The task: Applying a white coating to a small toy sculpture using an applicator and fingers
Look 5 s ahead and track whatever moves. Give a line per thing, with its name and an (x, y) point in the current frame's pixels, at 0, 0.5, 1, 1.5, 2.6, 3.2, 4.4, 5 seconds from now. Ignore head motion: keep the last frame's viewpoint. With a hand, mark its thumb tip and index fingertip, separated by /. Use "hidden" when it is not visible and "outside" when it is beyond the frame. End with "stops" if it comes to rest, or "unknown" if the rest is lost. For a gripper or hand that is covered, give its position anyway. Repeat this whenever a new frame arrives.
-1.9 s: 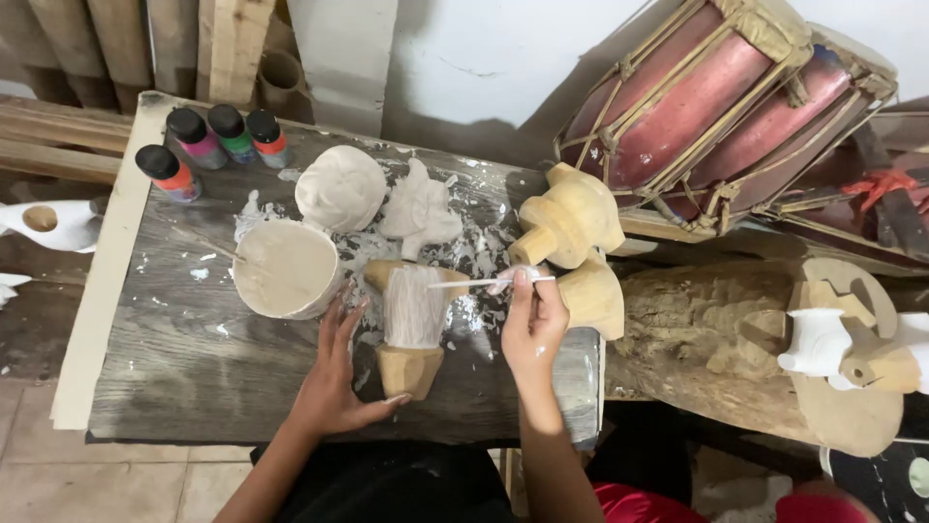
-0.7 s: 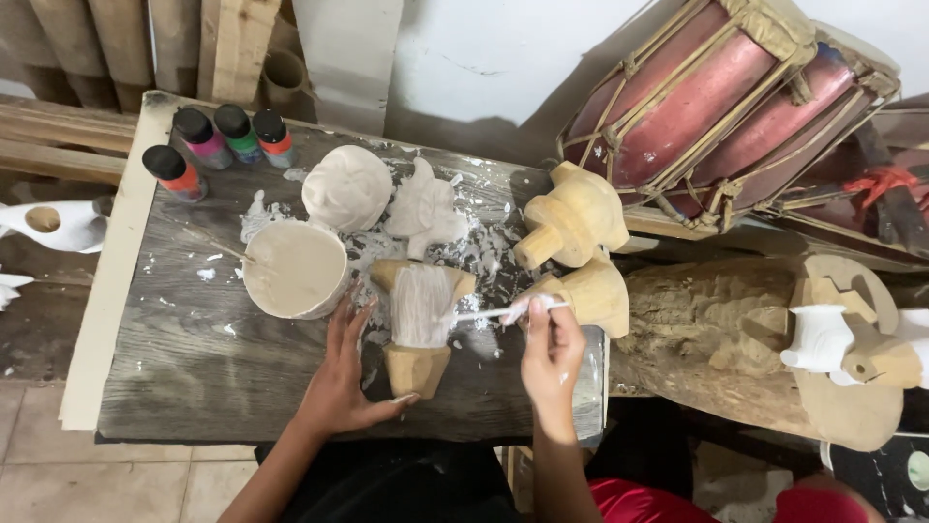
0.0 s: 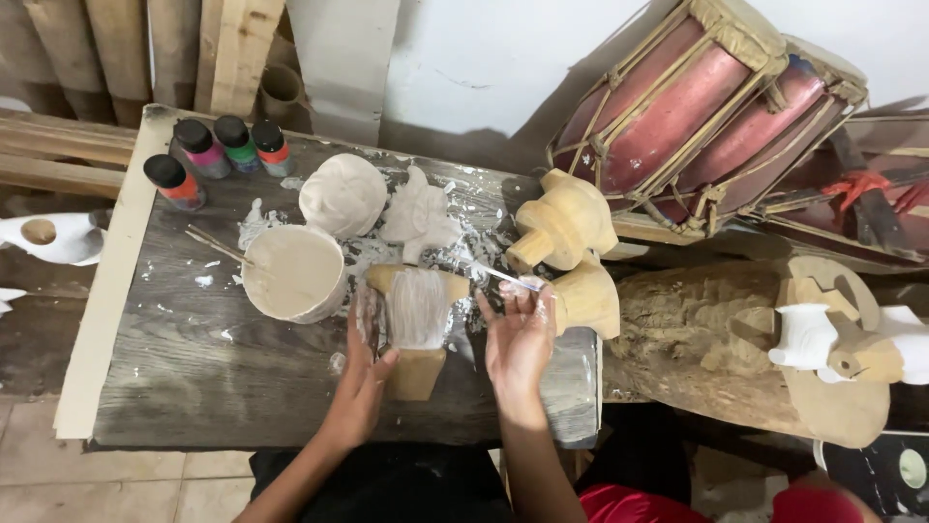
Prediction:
partly white-coated wooden torso sculpture: (418, 325) (417, 327) (426, 334) (438, 326) (436, 341) (434, 336) (446, 332) (474, 300)
thin white applicator brush: (507, 278) (503, 265) (522, 276) (549, 292) (538, 320) (548, 323) (579, 293) (577, 284)
left hand: (394, 349)/(354, 293) (373, 305)/(331, 283) (371, 341)/(354, 286) (369, 371)/(347, 278) (356, 375)/(331, 281) (358, 378)/(330, 281) (366, 317)/(367, 250) (463, 397)/(465, 247)
right hand: (550, 292)/(534, 285) (546, 279)/(528, 268) (580, 304)/(565, 290) (617, 329)/(600, 310) (612, 349)/(593, 328) (623, 350)/(602, 321) (650, 319)/(624, 303) (635, 308)/(618, 300)

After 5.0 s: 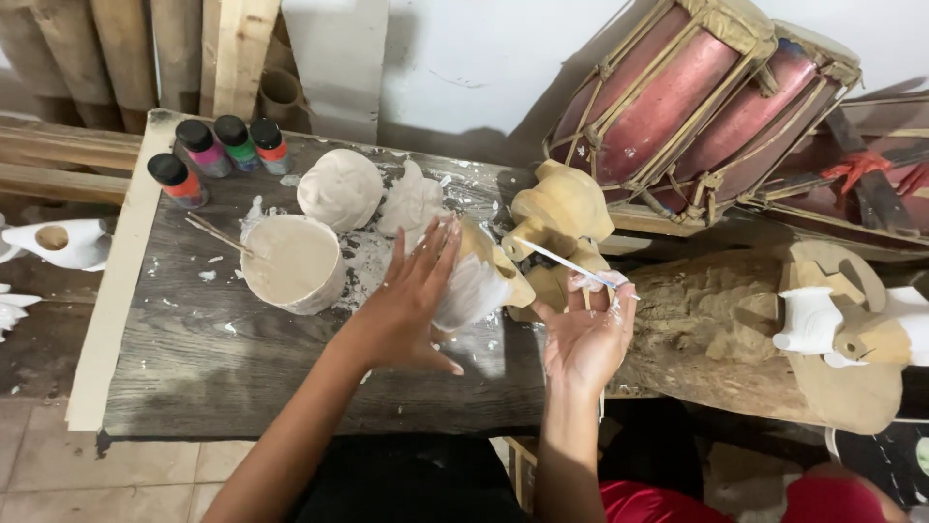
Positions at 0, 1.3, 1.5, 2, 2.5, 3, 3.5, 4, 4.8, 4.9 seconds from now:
partly white-coated wooden torso sculpture: (470, 283) (423, 322) (419, 318) (419, 301) (423, 299) (420, 300) (417, 315) (421, 317) (416, 302) (417, 303)
thin white applicator brush: (572, 266) (514, 273) (499, 260) (500, 235) (490, 247) (488, 267) (330, 239) (286, 246) (386, 222) (419, 230)
left hand: (461, 380)/(459, 230) (434, 390)/(380, 267) (442, 373)/(371, 248) (446, 350)/(363, 230) (450, 342)/(361, 236) (449, 362)/(371, 269) (432, 359)/(371, 275) (431, 361)/(376, 283) (422, 357)/(364, 271) (424, 356)/(363, 270)
right hand: (630, 288)/(613, 281) (559, 281)/(540, 271) (550, 267)/(529, 260) (548, 241)/(528, 237) (546, 253)/(521, 246) (520, 266)/(497, 266) (329, 253)/(333, 249) (290, 263)/(305, 263) (437, 176)/(423, 182) (472, 187)/(458, 195)

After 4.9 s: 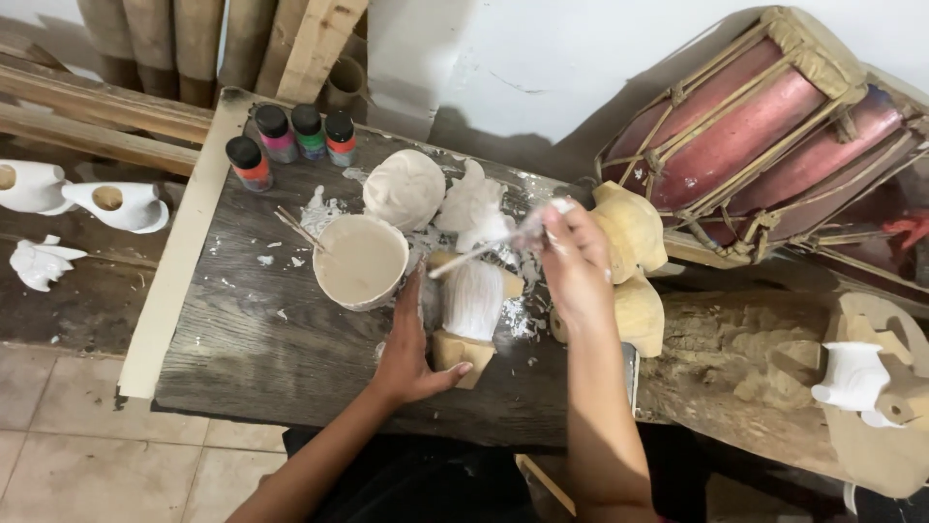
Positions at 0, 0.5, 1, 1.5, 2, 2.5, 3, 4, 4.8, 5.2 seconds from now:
thin white applicator brush: (489, 247) (525, 269) (514, 279) (516, 287) (499, 278) (483, 283) (494, 271) (523, 267) (512, 250) (503, 249)
right hand: (549, 211)/(533, 217) (566, 246)/(549, 254) (550, 264)/(540, 274) (528, 273)/(523, 289) (501, 273)/(499, 284) (467, 291)/(475, 293) (483, 275)/(488, 279) (553, 249)/(537, 260) (533, 234)/(524, 250) (525, 236)/(514, 251)

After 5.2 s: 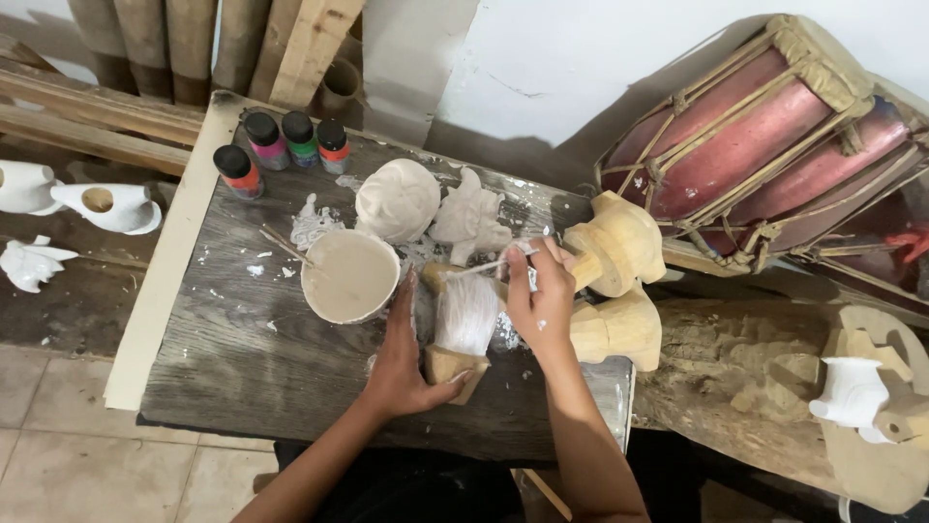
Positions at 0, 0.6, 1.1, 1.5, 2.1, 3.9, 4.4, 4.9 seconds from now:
partly white-coated wooden torso sculpture: (464, 328) (460, 328) (459, 328) (463, 329) (464, 330) hidden (461, 278) (461, 299)
thin white applicator brush: (498, 263) (490, 268) (477, 265) (473, 263) (476, 263) hidden hidden (546, 311)
right hand: (520, 250)/(509, 265) (499, 260)/(501, 278) (483, 260)/(487, 271) (476, 260)/(474, 256) (476, 262)/(478, 252) unknown

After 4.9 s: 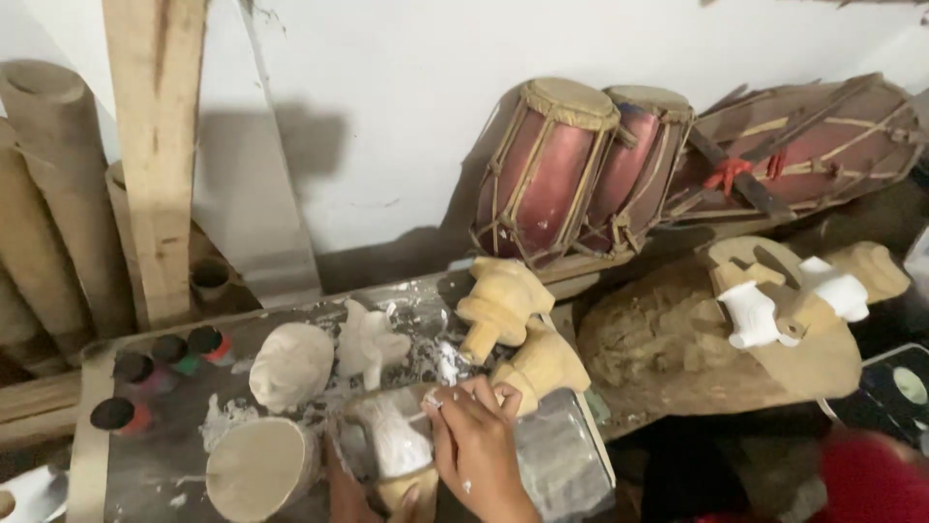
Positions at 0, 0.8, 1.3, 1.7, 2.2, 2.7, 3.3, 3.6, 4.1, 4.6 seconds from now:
partly white-coated wooden torso sculpture: (386, 422) (401, 450) stops
thin white applicator brush: (440, 408) (423, 398) (420, 376) (413, 379) (409, 376) (413, 378) (438, 390) (433, 388) (436, 382) (425, 384)
right hand: (437, 407)/(429, 412) (425, 396)/(429, 403) (415, 371)/(416, 364) (410, 368)/(423, 386) (405, 369)/(413, 381) (411, 375)/(418, 386) (440, 385)/(431, 386) (434, 388)/(429, 384) (436, 384)/(436, 395) (424, 382)/(424, 400)

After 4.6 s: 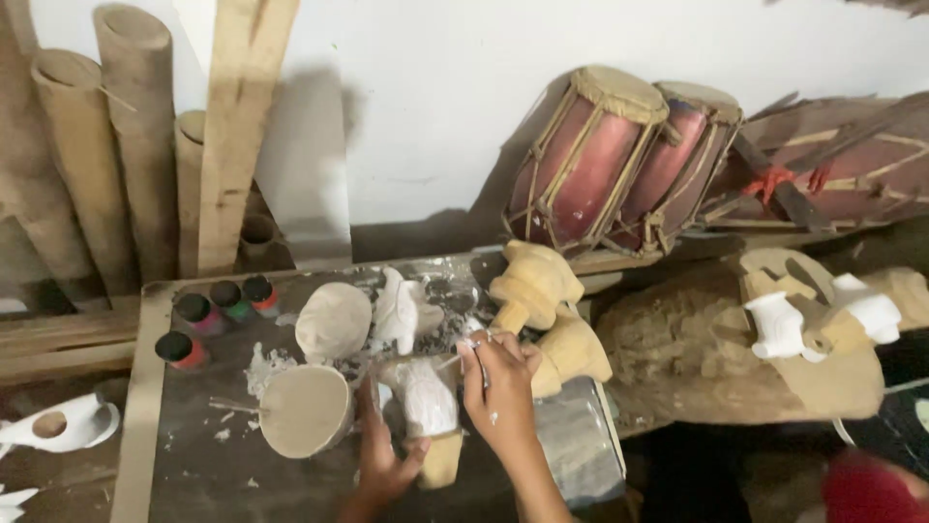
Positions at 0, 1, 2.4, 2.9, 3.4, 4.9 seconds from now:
thin white applicator brush: (466, 352) (469, 347) (422, 350) (420, 352) (428, 357) (420, 362)
left hand: (426, 437)/(371, 374) (430, 435)/(370, 375) (440, 441)/(370, 376) stops
right hand: (466, 349)/(464, 366) (480, 333)/(481, 354) (436, 346)/(431, 354) (429, 347)/(425, 357) (432, 354)/(433, 363) (418, 368)/(421, 369)

